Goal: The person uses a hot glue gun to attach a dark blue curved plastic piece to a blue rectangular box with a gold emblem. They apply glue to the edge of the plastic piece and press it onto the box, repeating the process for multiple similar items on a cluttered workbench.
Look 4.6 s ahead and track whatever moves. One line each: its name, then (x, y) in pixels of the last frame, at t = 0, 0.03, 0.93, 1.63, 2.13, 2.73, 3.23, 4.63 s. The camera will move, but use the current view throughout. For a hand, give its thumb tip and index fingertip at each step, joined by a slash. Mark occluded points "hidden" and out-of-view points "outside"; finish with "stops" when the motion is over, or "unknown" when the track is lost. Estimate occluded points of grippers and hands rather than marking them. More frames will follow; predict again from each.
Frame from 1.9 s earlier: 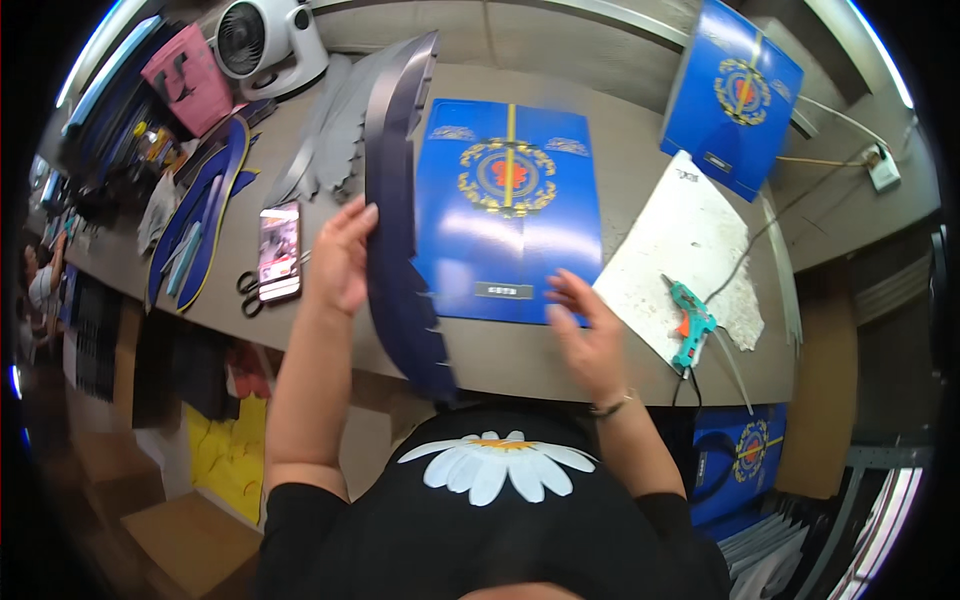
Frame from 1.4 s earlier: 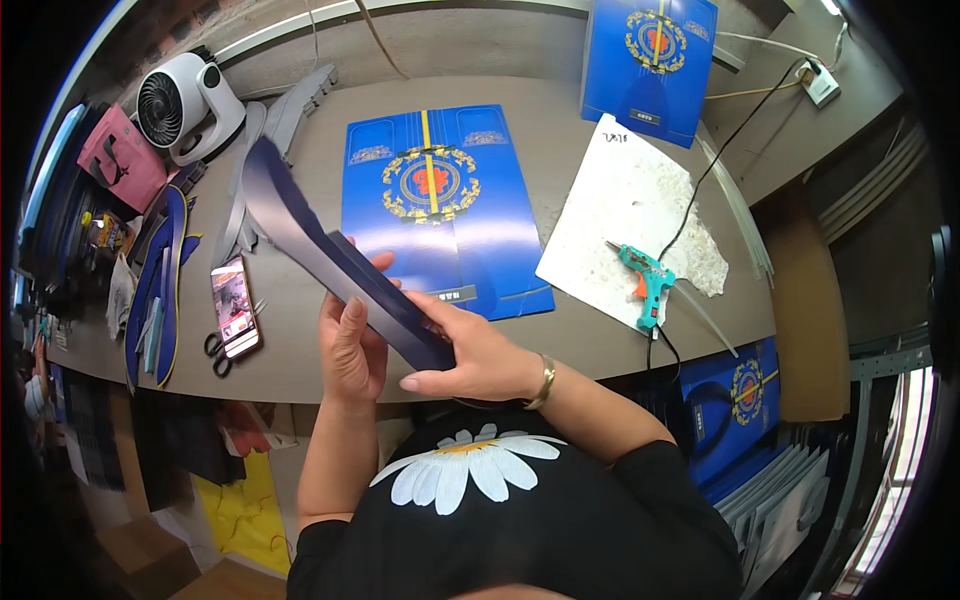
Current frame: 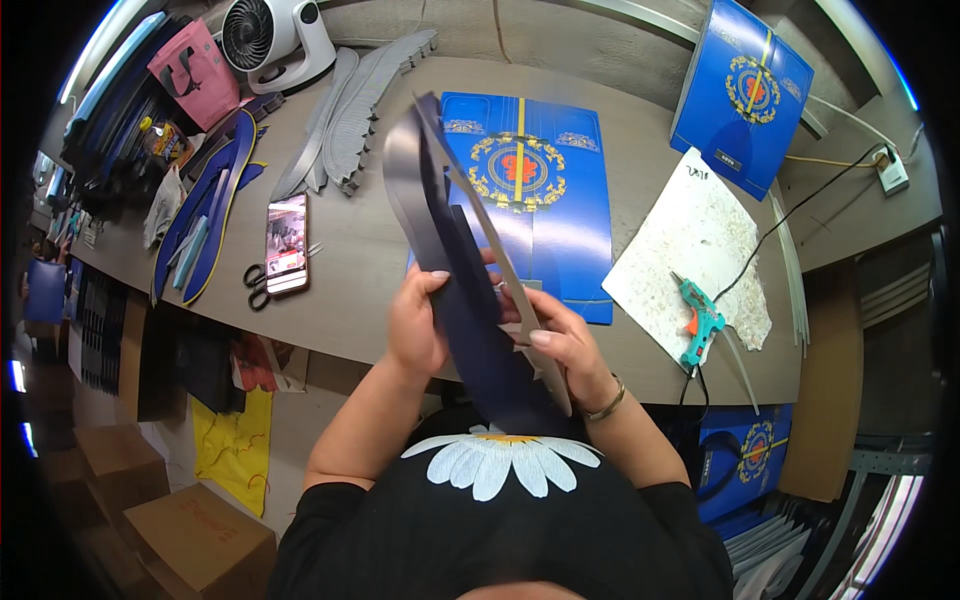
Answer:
teal hot glue gun: (702, 315) (702, 315) (702, 315) (702, 315) (716, 300) (799, 312) (727, 306) (544, 340)
dark blue curved notched strip: (502, 270) (506, 270) (540, 359) (514, 329) (517, 334) (516, 367) (501, 368) (500, 370)
dark blue curved notched strip: (458, 277) (458, 278) (332, 203) stops
left hand: (455, 269)/(480, 244) (451, 268)/(479, 246) (489, 358)/(524, 329) (445, 312)/(481, 293) (457, 340)/(483, 314) (457, 366)/(488, 344) (462, 375)/(487, 349) (464, 380)/(487, 352)
right hand: (527, 338)/(505, 286) (529, 334)/(509, 285) (594, 388)/(588, 354) (604, 344)/(638, 292) (705, 319)/(711, 317) (783, 320)/(787, 306) (717, 327)/(721, 298) (546, 369)/(554, 346)

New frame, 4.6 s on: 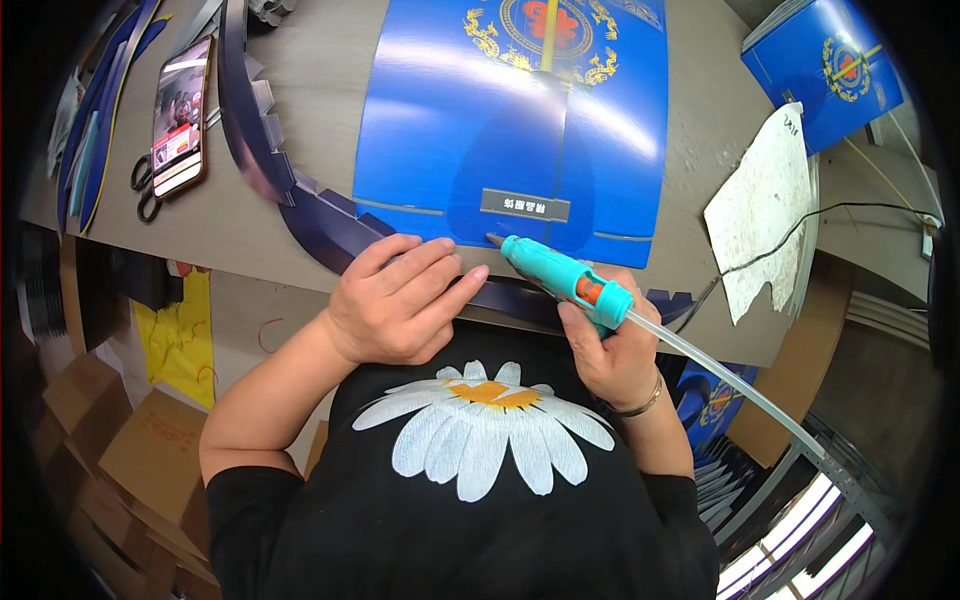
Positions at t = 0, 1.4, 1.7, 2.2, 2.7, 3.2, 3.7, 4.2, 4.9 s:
teal hot glue gun: (570, 282) (740, 303) (757, 292) (766, 241) (761, 248) (749, 273) hidden hidden (564, 280)
dark blue curved notched strip: (487, 297) (561, 314) (557, 307) (503, 283) (500, 287) (510, 302) (532, 317) (553, 331) (553, 331)
left hand: (435, 305)/(472, 270) (475, 277)/(535, 254) (459, 288)/(511, 263) (435, 304)/(464, 265) (454, 298)/(474, 266) (437, 285)/(462, 246) (723, 363)/(738, 314) (665, 335)/(685, 311) (515, 252)/(582, 173)
right hand: (557, 310)/(574, 280) (705, 352)/(702, 273) (735, 324)/(731, 270) (768, 254)/(756, 230) (761, 252)/(748, 235) (730, 279)/(734, 260) (609, 299)/(604, 299) (585, 310)/(576, 281) (552, 303)/(562, 262)

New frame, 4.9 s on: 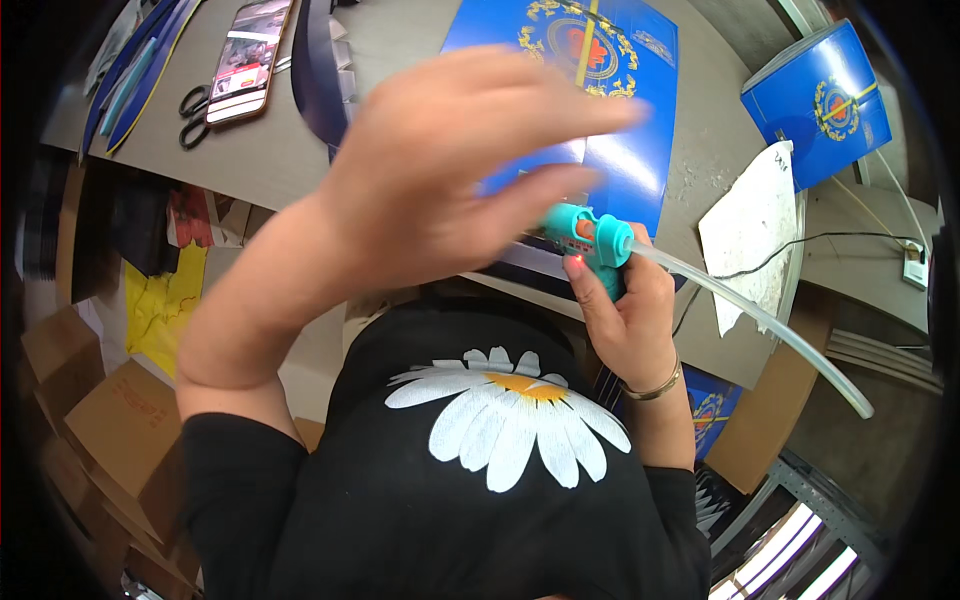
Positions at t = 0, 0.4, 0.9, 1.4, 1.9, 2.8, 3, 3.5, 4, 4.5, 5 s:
teal hot glue gun: (590, 237) (573, 239) (571, 237) (584, 241) (738, 243) (751, 230) (750, 233) stops
dark blue curved notched strip: (518, 267) (502, 267) (503, 267) (506, 268) (516, 268) (527, 281) (531, 214) (520, 214) (509, 225) stops
left hand: (566, 186)/(624, 127) (450, 283)/(468, 248) (454, 285)/(471, 245) (454, 284)/(470, 243) (446, 280)/(464, 240) (478, 288)/(498, 251) (470, 236)/(480, 191) (487, 227)/(494, 185) (557, 249)/(595, 217) (460, 227)/(457, 118) (395, 202)/(364, 101)
right hand: (571, 269)/(582, 233) (565, 270)/(580, 232) (562, 266)/(576, 231) (568, 270)/(584, 237) (726, 255)/(737, 242) (761, 236)/(746, 236) (756, 234)/(745, 245) (708, 234)/(712, 215) (580, 240)/(577, 198) (600, 227)/(560, 145) (594, 290)/(605, 272)

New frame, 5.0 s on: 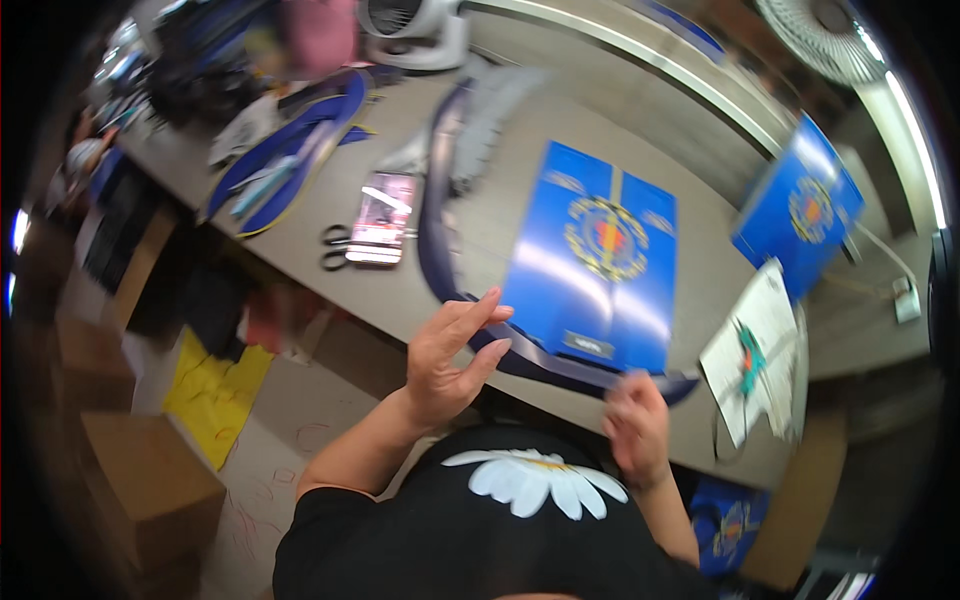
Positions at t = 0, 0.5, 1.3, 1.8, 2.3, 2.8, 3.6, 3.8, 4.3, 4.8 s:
dark curved notched strip: (331, 86) (331, 86) (335, 91) (335, 91) (333, 90) (335, 90) (333, 86) (330, 81) (518, 120) (610, 269)
left hand: (499, 343)/(496, 285) (352, 166)/(341, 122) (311, 109)/(309, 84) (309, 107)/(310, 79) (308, 108)/(312, 74) (308, 108)/(311, 74) (295, 102)/(317, 70) (290, 86)/(301, 54) (451, 81)/(506, 61) (618, 284)/(627, 279)
right hand: (616, 407)/(624, 395) (691, 462)/(687, 458) (690, 471)/(676, 464) (693, 473)/(675, 466) (692, 470)/(672, 464) (693, 473)/(672, 468) (691, 471)/(672, 468) (690, 467)/(674, 465) (679, 455)/(656, 466) (633, 293)/(640, 266)

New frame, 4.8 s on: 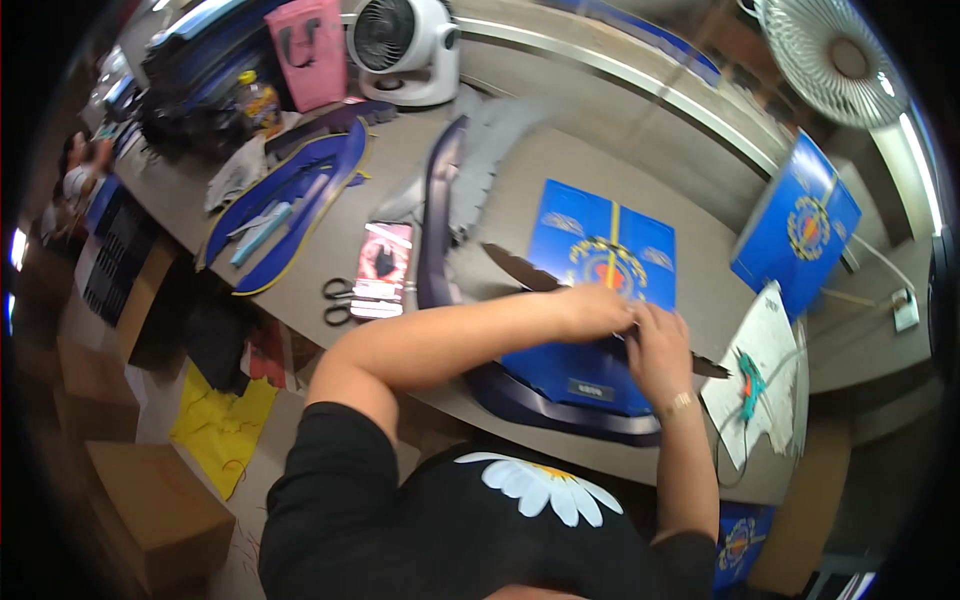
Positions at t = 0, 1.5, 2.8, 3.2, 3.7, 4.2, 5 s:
dark curved notched strip: (607, 312) (581, 320) (582, 318) (575, 312) (575, 311) (595, 318) (612, 333)
left hand: (616, 325)/(625, 318) (546, 328)/(560, 316) (565, 332)/(575, 299) (571, 328)/(574, 303) (561, 323)/(589, 288) (557, 319)/(602, 280) (569, 338)/(624, 294)
right hand: (631, 334)/(637, 308) (599, 347)/(600, 336) (595, 336)/(608, 328) (583, 306)/(594, 299) (585, 298)/(589, 291) (632, 323)/(655, 291) (627, 365)/(654, 320)

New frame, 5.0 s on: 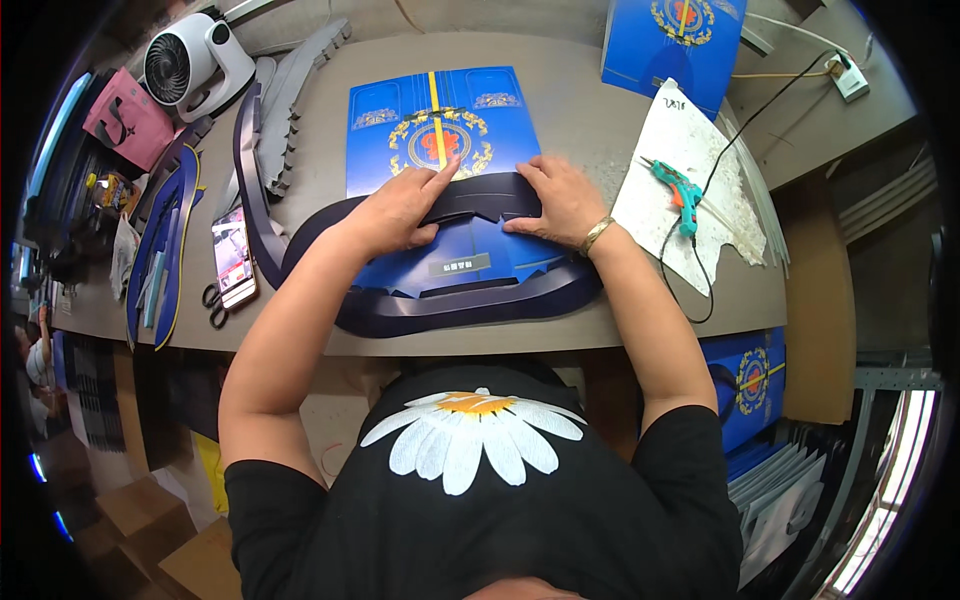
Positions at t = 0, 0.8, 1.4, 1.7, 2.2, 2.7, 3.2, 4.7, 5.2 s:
dark curved notched strip: (473, 198) (494, 201) (519, 221) (525, 226) (541, 238) (547, 247) (550, 233) (555, 211) (509, 233)
left hand: (429, 225)/(459, 152) (452, 222)/(479, 153) (490, 249)/(518, 165) (493, 266)/(525, 166) (507, 256)/(556, 179) (502, 252)/(557, 188) (488, 223)/(544, 181) (467, 273)/(498, 173) (469, 271)/(503, 174)
right hand: (512, 226)/(521, 164) (526, 241)/(518, 156) (541, 252)/(544, 168) (544, 267)/(555, 180) (549, 268)/(558, 196) (541, 284)/(565, 202) (564, 290)/(574, 211) (643, 256)/(649, 191) (575, 252)/(568, 178)

